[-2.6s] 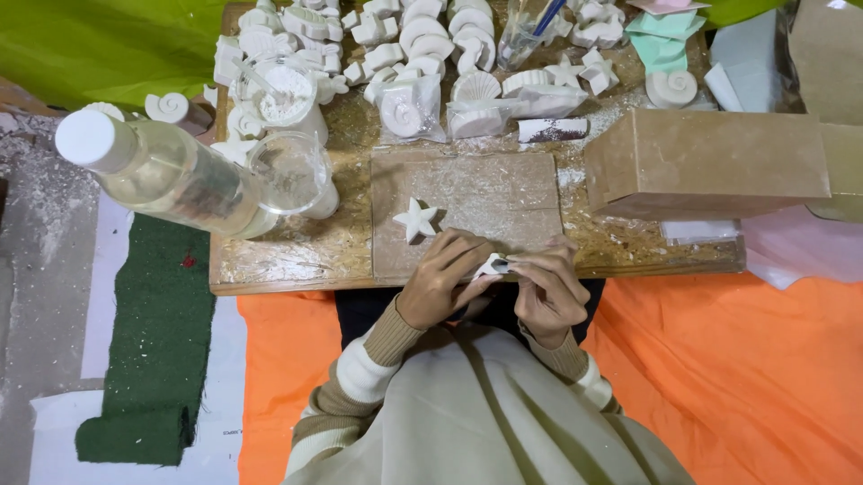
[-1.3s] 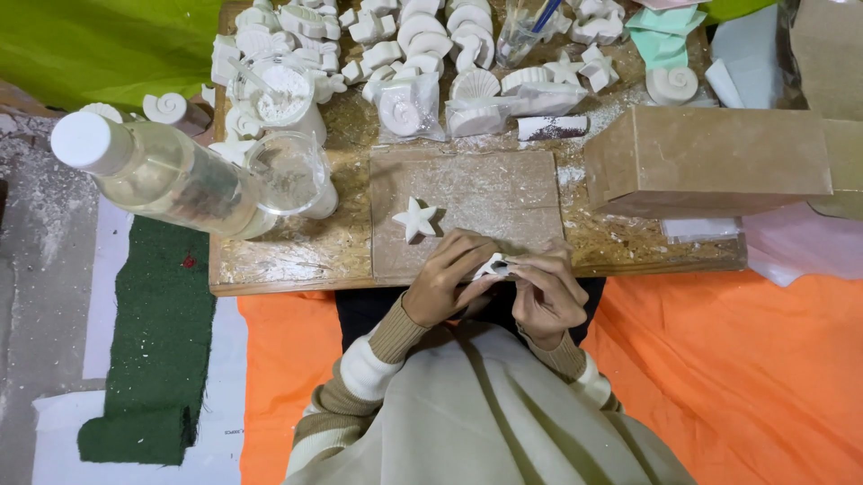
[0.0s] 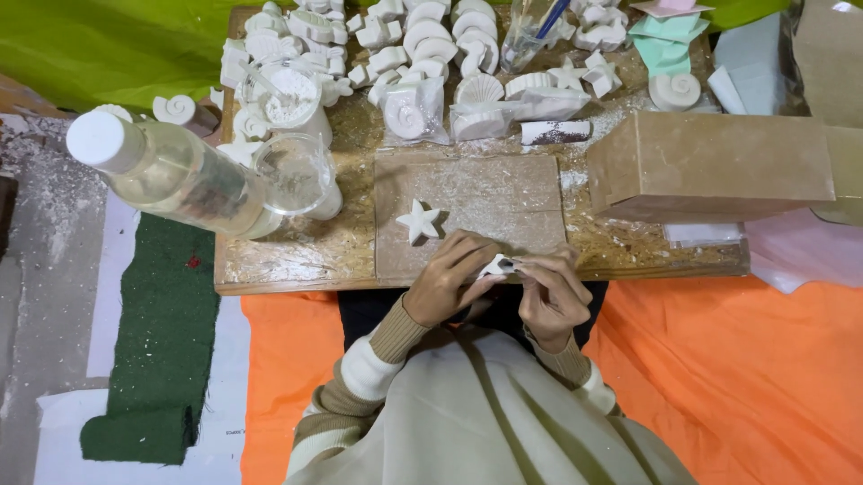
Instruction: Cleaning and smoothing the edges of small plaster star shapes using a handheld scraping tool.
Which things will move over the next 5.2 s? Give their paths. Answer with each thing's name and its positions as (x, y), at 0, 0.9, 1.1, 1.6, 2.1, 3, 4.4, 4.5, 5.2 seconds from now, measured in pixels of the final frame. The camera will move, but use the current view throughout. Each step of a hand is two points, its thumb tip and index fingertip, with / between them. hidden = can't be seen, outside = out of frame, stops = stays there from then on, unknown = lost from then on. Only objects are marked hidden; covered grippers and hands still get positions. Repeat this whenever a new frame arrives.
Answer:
small white plaster piece: (492, 267) (480, 265) (473, 259) (483, 264) stops
rolled dusty sandpaper: (512, 267) (523, 265) (533, 268) (508, 268) (510, 266) (501, 269) (506, 260) stops
left hand: (502, 273)/(503, 251) (489, 273)/(491, 248) (479, 269)/(486, 242) (487, 272)/(496, 245) (497, 271)/(499, 248) (502, 271)/(504, 248) (493, 266)/(497, 243) stops
right hand: (526, 257)/(515, 264) (526, 256)/(527, 263) (536, 262)/(542, 269) (518, 258)/(512, 267) (524, 257)/(514, 265) (520, 253)/(503, 263) (520, 249)/(510, 256) stops

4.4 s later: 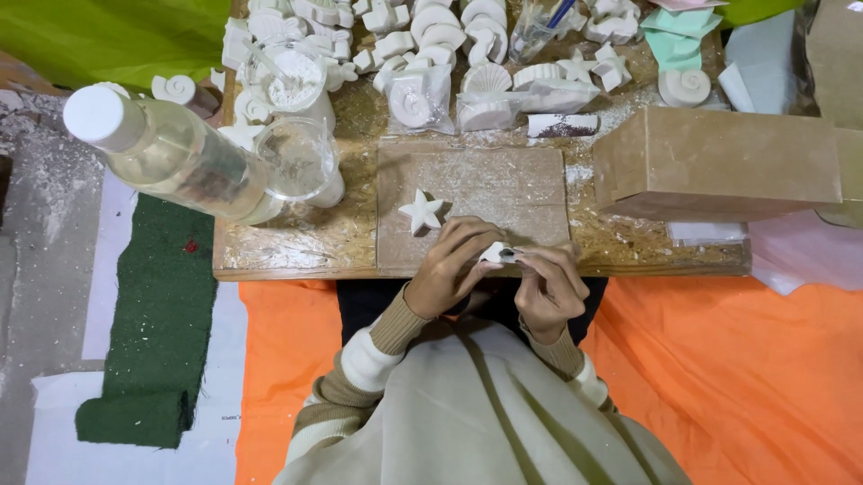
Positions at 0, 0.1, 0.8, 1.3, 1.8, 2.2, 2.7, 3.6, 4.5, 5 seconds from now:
rolled dusty sandpaper: (512, 255) (510, 255) (514, 257) (536, 257) (513, 261) (515, 260) (511, 265) (517, 262) (514, 259) (548, 249)
right hand: (527, 244)/(517, 251) (526, 246)/(515, 252) (530, 248)/(518, 255) (544, 250)/(542, 255) (526, 252)/(519, 261) (528, 250)/(520, 257) (524, 253)/(514, 261) (533, 251)/(521, 258) (534, 249)/(516, 257) (560, 242)/(552, 249)

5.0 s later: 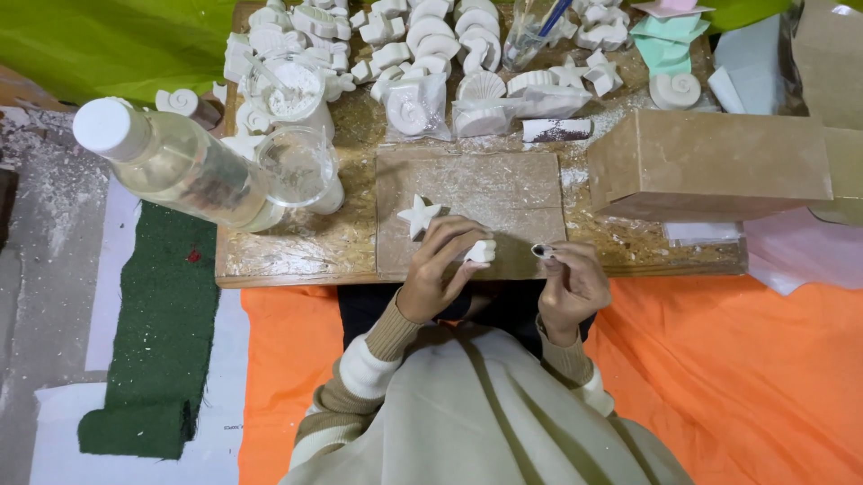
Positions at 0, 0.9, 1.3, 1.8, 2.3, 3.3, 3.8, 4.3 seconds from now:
rolled dusty sandpaper: (542, 252) (508, 268) (510, 261) (506, 261) (502, 267) (546, 251) (514, 257) (509, 259)
right hand: (553, 245)/(546, 252) (525, 254)/(512, 259) (524, 249)/(514, 260) (520, 250)/(509, 261) (518, 252)/(501, 265) (559, 237)/(548, 249) (531, 242)/(515, 261) (530, 245)/(506, 260)

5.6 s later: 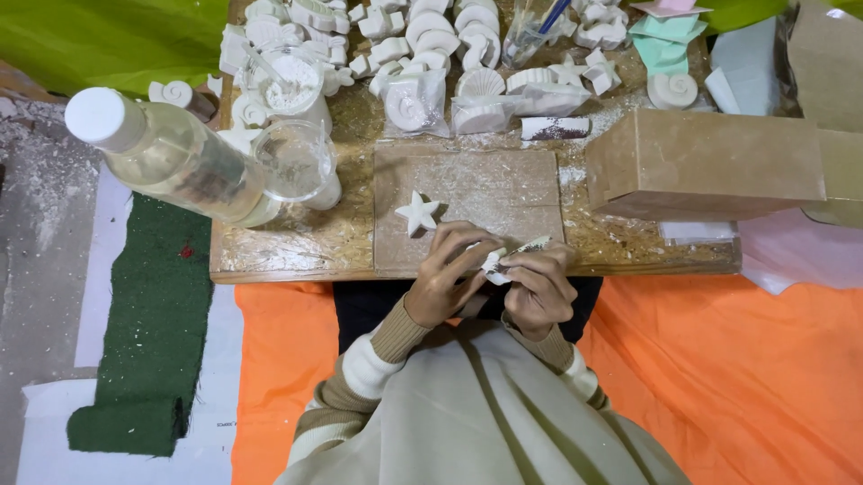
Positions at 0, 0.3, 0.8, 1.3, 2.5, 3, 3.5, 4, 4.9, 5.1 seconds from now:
small white plaster piece: (492, 260) (493, 259) (459, 234) (477, 246) (487, 267) (491, 270) stops
rolled dusty sandpaper: (510, 264) (512, 261) (589, 236) (533, 237) (518, 248) (523, 257) stops
left hand: (493, 261)/(502, 243) (494, 261)/(502, 243) (468, 234)/(455, 217) (499, 253)/(479, 228) (506, 269)/(500, 252) stops
right hand: (524, 252)/(500, 270) (526, 249)/(504, 266) (587, 232)/(587, 241) (532, 233)/(542, 238) (528, 256)/(531, 258) (528, 264)/(532, 271) (526, 284)/(528, 266) (524, 292)/(529, 270) (525, 297)/(528, 272) (528, 292)/(528, 263)

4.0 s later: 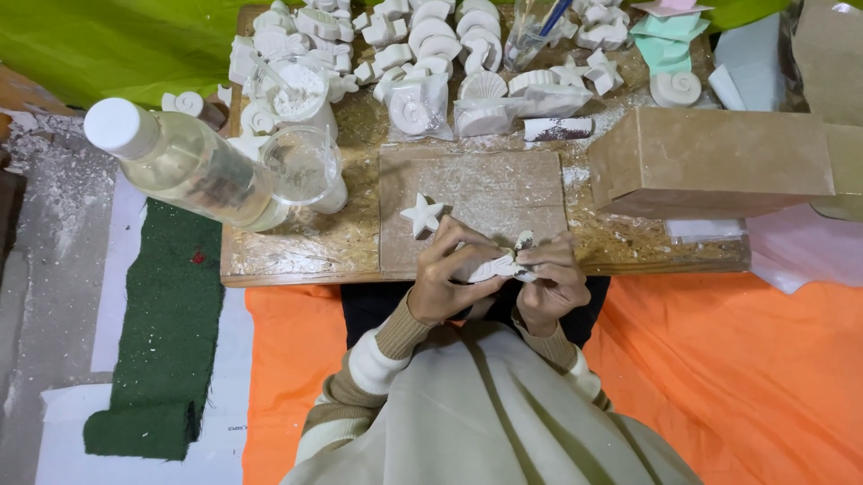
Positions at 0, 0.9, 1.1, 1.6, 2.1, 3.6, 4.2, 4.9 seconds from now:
small white plaster piece: (494, 268) (491, 271) (494, 272) (491, 272) (491, 272) (485, 259) (484, 246) (483, 245)
rolled dusty sandpaper: (523, 256) (525, 258) (523, 255) (526, 260) (524, 257) (548, 230) (511, 220) (510, 230)
left hand: (506, 269)/(503, 254) (506, 272)/(502, 258) (507, 271)/(504, 257) (507, 274)/(501, 260) (506, 273)/(502, 259) (498, 263)/(495, 246) (489, 244)/(486, 229) (487, 247)/(482, 234)
right hand: (524, 292)/(529, 271) (525, 297)/(528, 272) (527, 291)/(528, 263) (524, 290)/(528, 275) (523, 290)/(525, 271) (551, 224)/(555, 242) (522, 228)/(526, 215) (513, 252)/(498, 236)

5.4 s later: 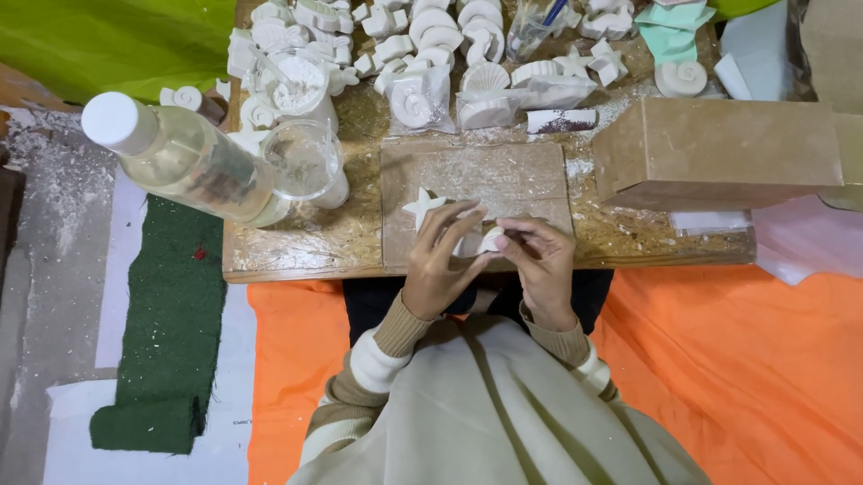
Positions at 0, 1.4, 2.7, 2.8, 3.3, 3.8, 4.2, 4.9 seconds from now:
small white plaster piece: (491, 241) (465, 243) (471, 251) (472, 252) (478, 247) (479, 252) stops
rolled dusty sandpaper: (504, 226) (504, 253) (505, 263) (508, 262) (510, 254) (507, 269) stops
left hand: (493, 244)/(487, 211) (473, 246)/(480, 223) (483, 245)/(470, 251) (485, 246)/(470, 254) (487, 244)/(477, 246) (485, 255)/(479, 246) (486, 258)/(478, 245) (472, 253)/(479, 254)
right hand: (496, 237)/(499, 222) (509, 247)/(509, 241) (500, 262)/(485, 258) (504, 259)/(485, 254) (497, 259)/(490, 248) (507, 253)/(507, 239) (505, 251)/(507, 242) (500, 248)/(504, 245)

